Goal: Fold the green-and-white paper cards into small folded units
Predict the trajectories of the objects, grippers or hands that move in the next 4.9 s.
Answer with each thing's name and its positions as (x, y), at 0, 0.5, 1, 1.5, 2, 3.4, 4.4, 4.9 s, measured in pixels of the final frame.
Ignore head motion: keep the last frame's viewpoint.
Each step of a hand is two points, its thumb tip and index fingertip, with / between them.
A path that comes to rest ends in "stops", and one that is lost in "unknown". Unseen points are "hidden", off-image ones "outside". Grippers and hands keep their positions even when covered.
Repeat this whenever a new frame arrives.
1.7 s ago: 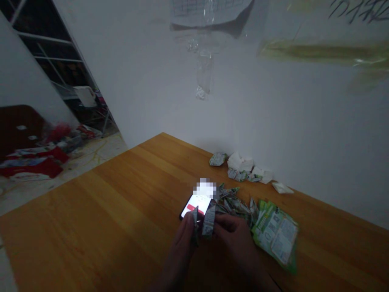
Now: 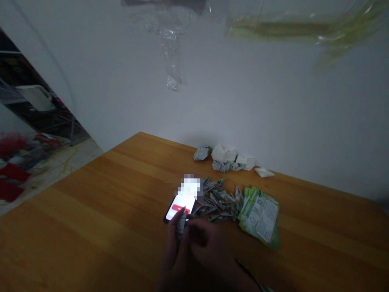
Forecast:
stack of folded paper units: (182, 225) (191, 228) (188, 228) (190, 229) (192, 229) (192, 229) (190, 232) (177, 220)
folded paper unit: hidden (218, 216) (209, 221) (201, 229) (200, 230) (203, 230) hidden hidden
right hand: (187, 238)/(181, 227) (227, 215)/(222, 219) (211, 218)/(211, 225) (201, 230)/(200, 235) (199, 231)/(199, 234) (201, 235)/(201, 235) (196, 232)/(194, 237) (195, 236)/(186, 232)

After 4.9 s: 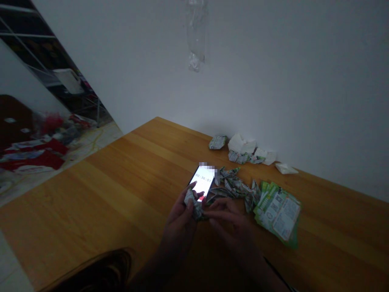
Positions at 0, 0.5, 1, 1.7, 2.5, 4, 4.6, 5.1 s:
stack of folded paper units: (193, 204) (195, 204) (202, 211) (206, 213) (197, 208) (211, 215) (195, 210) (196, 210)
folded paper unit: hidden hidden hidden hidden (220, 198) (215, 215) hidden hidden
folded paper unit: hidden hidden hidden hidden hidden hidden (222, 193) (215, 200)
left hand: (194, 199)/(194, 185) (197, 200)/(197, 188) (206, 207)/(209, 195) (207, 208)/(210, 194) (202, 203)/(197, 188) (212, 215)/(219, 200) (200, 202)/(198, 192) (193, 202)/(196, 191)
right hand: (210, 221)/(202, 216) (205, 232)/(203, 220) (211, 229)/(213, 226) (211, 220)/(211, 220) (225, 199)/(221, 199) (209, 222)/(207, 225) (232, 194)/(229, 195) (219, 201)/(218, 205)

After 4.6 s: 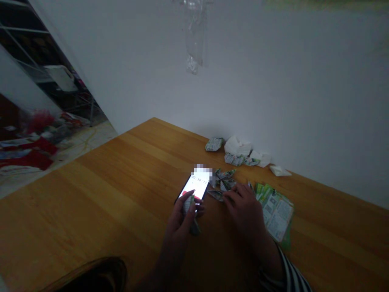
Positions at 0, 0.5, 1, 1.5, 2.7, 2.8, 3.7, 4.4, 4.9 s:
stack of folded paper units: (191, 213) (191, 212) (194, 212) (198, 213) (199, 217) (199, 217) (192, 212) (195, 215) (194, 215)
folded paper unit: (218, 195) (211, 202) (206, 212) (208, 214) hidden hidden hidden hidden hidden
folded paper unit: hidden hidden hidden hidden (224, 202) (224, 203) (207, 210) stops
left hand: (196, 204)/(194, 194) (189, 205)/(191, 193) (194, 207)/(196, 194) (201, 211)/(202, 198) (201, 208)/(203, 200) (200, 208)/(202, 199) (190, 204)/(191, 193) (190, 205)/(193, 194) (186, 205)/(189, 193)
right hand: (227, 197)/(225, 197) (215, 204)/(214, 207) (204, 213)/(205, 218) (202, 217)/(201, 220) (232, 197)/(228, 197) (232, 197)/(227, 196) (210, 212)/(209, 220) (205, 216)/(205, 221) (206, 214)/(203, 220)

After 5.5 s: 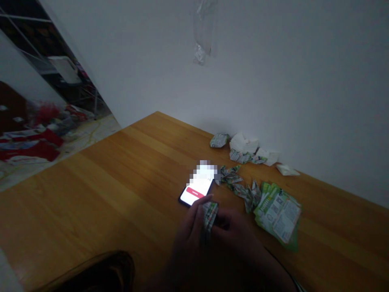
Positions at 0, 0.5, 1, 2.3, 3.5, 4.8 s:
stack of folded paper units: (208, 219) (208, 215) (200, 213) (204, 211) (201, 213) (204, 211)
folded paper unit: (241, 191) (241, 191) (240, 189) (214, 213) hidden hidden
folded paper unit: hidden hidden hidden (232, 177) (232, 178) (216, 215)
left hand: (202, 207)/(209, 198) (209, 210)/(213, 204) (200, 199)/(202, 194) (205, 209)/(204, 193) (198, 203)/(198, 193) (204, 208)/(203, 195)
right hand: (205, 227)/(204, 231) (207, 227)/(203, 231) (242, 191)/(239, 192) (210, 221)/(206, 222) (232, 182)/(231, 184) (211, 220)/(213, 225)

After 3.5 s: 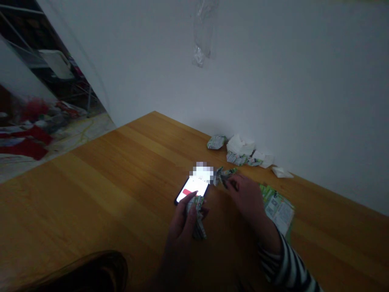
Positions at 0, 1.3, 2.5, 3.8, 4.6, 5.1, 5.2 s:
stack of folded paper units: (197, 216) (201, 213) (207, 222) (207, 217) (201, 215) stops
folded paper unit: (229, 180) (213, 219) hidden hidden hidden hidden hidden
folded paper unit: hidden (226, 173) (226, 173) (215, 223) hidden hidden hidden
left hand: (194, 206)/(194, 196) (200, 211)/(200, 197) (205, 215)/(206, 201) (206, 218)/(207, 200) (199, 210)/(202, 198) (196, 206)/(198, 195) (196, 207)/(198, 196)
right hand: (229, 184)/(227, 186) (207, 223)/(210, 228) (233, 171)/(232, 174) (212, 237)/(213, 241) (218, 215)/(212, 212) (222, 177)/(221, 178) (221, 177)/(221, 178)

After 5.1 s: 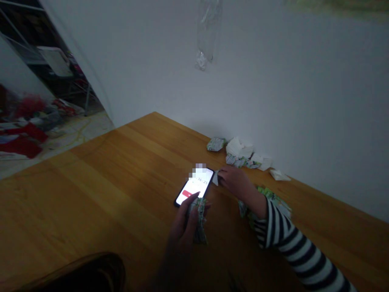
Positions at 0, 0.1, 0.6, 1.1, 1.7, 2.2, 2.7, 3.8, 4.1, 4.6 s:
stack of folded paper units: (199, 218) (199, 218) (197, 216) (202, 217) (203, 218) (213, 226) (204, 220) (199, 218) (201, 218) (209, 224)
folded paper unit: (216, 178) (216, 177) (216, 211) (215, 227) (216, 228) (218, 230) hidden hidden hidden hidden
folded paper unit: (242, 208) (242, 208) (242, 208) (242, 208) (242, 208) (242, 208) (242, 208) (217, 217) (215, 221) hidden
left hand: (196, 207)/(198, 197) (197, 208)/(199, 197) (194, 206)/(196, 195) (201, 213)/(202, 199) (202, 216)/(203, 200) (210, 223)/(212, 205) (201, 211)/(202, 201) (196, 211)/(196, 198) (196, 211)/(196, 197) (210, 222)/(210, 204)
right hand: (221, 179)/(221, 180) (221, 178)/(220, 179) (219, 210)/(220, 218) (212, 229)/(211, 240) (213, 233)/(215, 245) (213, 237)/(211, 246) (229, 216)/(226, 221) (220, 215)/(221, 224) (212, 225)/(210, 229) (204, 232)/(201, 234)

